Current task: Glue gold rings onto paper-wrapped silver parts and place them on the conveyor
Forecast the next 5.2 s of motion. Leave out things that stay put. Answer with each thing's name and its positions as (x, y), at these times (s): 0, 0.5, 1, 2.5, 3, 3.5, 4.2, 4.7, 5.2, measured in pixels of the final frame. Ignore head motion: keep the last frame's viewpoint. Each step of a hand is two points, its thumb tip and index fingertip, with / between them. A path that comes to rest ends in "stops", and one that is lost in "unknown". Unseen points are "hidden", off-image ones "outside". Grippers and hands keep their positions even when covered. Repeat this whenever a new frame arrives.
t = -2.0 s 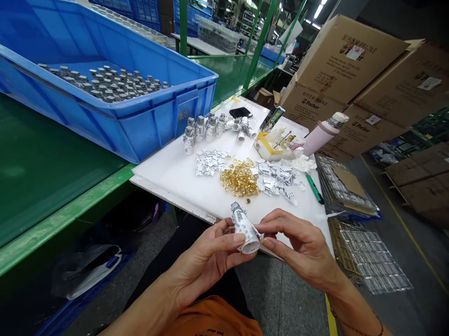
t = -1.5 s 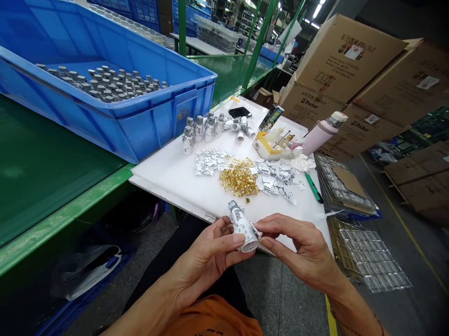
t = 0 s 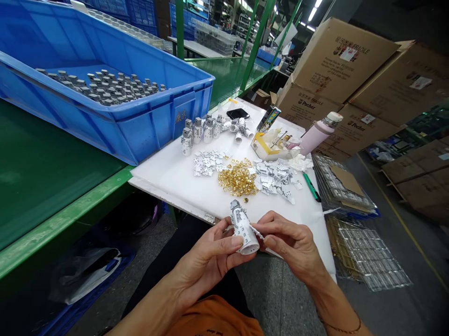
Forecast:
white patterned cylindrical part with grey tip: (243, 229) (243, 229) (241, 228) (241, 234) (241, 214) (248, 226) (252, 230) (257, 226) (251, 211)
left hand: (245, 241)/(249, 219) (244, 240)/(248, 219) (241, 237)/(245, 217) (243, 254)/(248, 214) (236, 228)/(230, 228) (236, 232)/(235, 233) (238, 240)/(237, 239) (249, 233)/(245, 237) (243, 220)/(248, 221)
right hand: (264, 242)/(253, 229) (261, 241)/(251, 228) (260, 241)/(249, 226) (250, 249)/(246, 227) (243, 228)/(248, 209) (250, 233)/(249, 211) (248, 232)/(247, 219) (284, 224)/(281, 212) (318, 213)/(318, 221)

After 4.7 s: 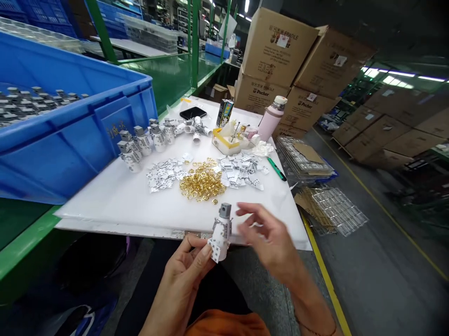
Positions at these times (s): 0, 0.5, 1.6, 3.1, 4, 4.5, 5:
white patterned cylindrical part with grey tip: (221, 233) (213, 219) (211, 217) (211, 217) (172, 223) (174, 218) (177, 213)
translucent white glue bottle: (284, 199) (283, 200) (268, 218) (270, 223) (271, 202) stops
crumpled white tissue: (261, 147) (261, 147) (261, 147) (261, 147) (261, 147) (261, 147) (286, 135)
left hand: (213, 244)/(210, 250) (206, 232)/(211, 230) (205, 231)/(210, 225) (204, 233)/(209, 227) (168, 241)/(176, 227) unknown
right hand: (245, 223)/(244, 210) (279, 197)/(282, 204) (262, 212)/(259, 212) (262, 216)/(260, 215) (278, 203)/(287, 195) (285, 137)/(285, 141) (299, 108)/(299, 109)

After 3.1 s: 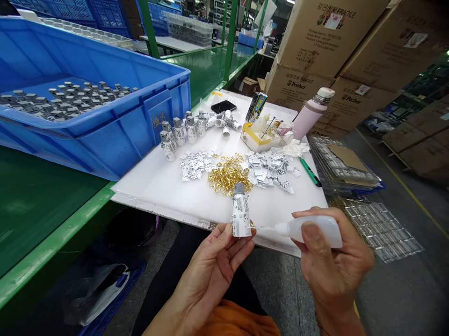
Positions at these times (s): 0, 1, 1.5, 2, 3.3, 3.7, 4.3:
white patterned cylindrical part with grey tip: (241, 212) (202, 210) (205, 206) (208, 202) (219, 204) (197, 210) (178, 215)
translucent white glue bottle: (312, 231) (303, 208) stops
crumpled white tissue: (295, 147) (295, 147) (295, 147) (331, 132) (304, 187) (291, 152) (291, 152)
left hand: (233, 227)/(238, 222) (198, 227)/(205, 215) unknown
right hand: (306, 222)/(298, 220) (316, 210)/(327, 202) (332, 134)/(329, 139) (355, 99)/(355, 101) (298, 146)/(304, 147) (305, 110)/(306, 117) (209, 149)/(213, 146)

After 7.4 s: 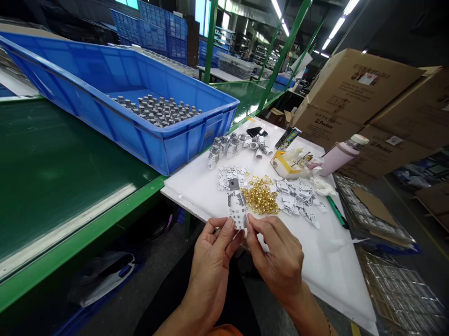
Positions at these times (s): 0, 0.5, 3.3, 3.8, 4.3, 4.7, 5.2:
white patterned cylindrical part with grey tip: (237, 206) (241, 208) outside outside outside hidden hidden
white patterned cylindrical part with grey tip: (213, 157) (213, 157) (213, 157) (213, 163) (262, 230) (276, 228) (293, 237)
translucent white glue bottle: (335, 246) (335, 246) (335, 246) (342, 248) (350, 250) (360, 253) (394, 271)
right hand: (251, 227)/(244, 219) (255, 231)/(250, 228) unknown

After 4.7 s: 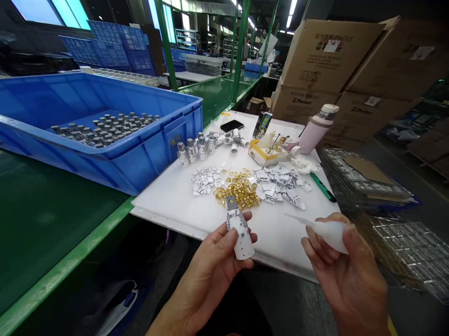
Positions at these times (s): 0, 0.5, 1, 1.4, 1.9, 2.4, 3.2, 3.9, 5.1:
white patterned cylindrical part with grey tip: (239, 229) (254, 236) (254, 240) (254, 241) (253, 239) (252, 236) (252, 236) (253, 236) (227, 234)
translucent white glue bottle: (331, 234) (359, 249) (359, 258) (348, 256) (347, 254) (352, 255) (344, 254) (345, 240) (320, 226)
left hand: (236, 225)/(249, 216) (251, 236)/(264, 222) (254, 242)/(262, 223) (254, 243)/(262, 224) (254, 242)/(260, 221) (250, 241)/(259, 224) (251, 240)/(260, 223) (251, 241)/(259, 224) (223, 240)/(230, 222)
right hand: (344, 223)/(327, 228) (377, 236)/(350, 232) (361, 247)/(339, 245) (345, 245)/(329, 241) (339, 242)/(325, 241) (353, 244)/(333, 245) (342, 241)/(325, 240) (365, 229)/(336, 231) (253, 214)/(249, 217)

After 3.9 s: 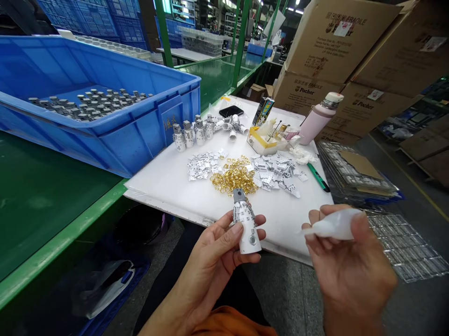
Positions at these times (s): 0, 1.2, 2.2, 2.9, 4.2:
white patterned cylindrical part with grey tip: (246, 222) (217, 220) (222, 221) (228, 225) (227, 225)
translucent white glue bottle: (336, 225) (316, 210) stops
small gold ring: hidden (245, 200) (254, 218) (255, 220) (261, 227)
left hand: (245, 224)/(255, 208) (218, 223)/(225, 206) (222, 221)/(231, 208) (227, 228)/(236, 213) (228, 227)/(235, 213)
right hand: (358, 213)/(329, 216) (248, 200)/(244, 203) (255, 226)/(255, 214) (256, 226)/(256, 215) (260, 234)/(256, 227)

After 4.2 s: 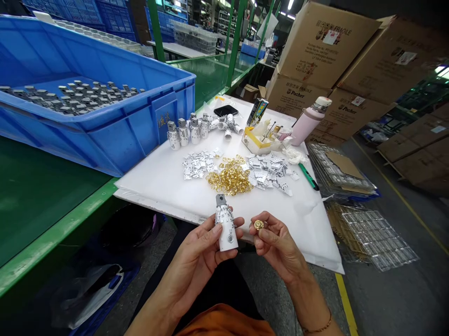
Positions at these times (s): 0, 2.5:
white patterned cylindrical part with grey tip: (225, 224) (180, 226)
left hand: (227, 226)/(233, 211) (179, 227)/(188, 205)
right hand: (258, 231)/(253, 225) (217, 205)/(212, 193)

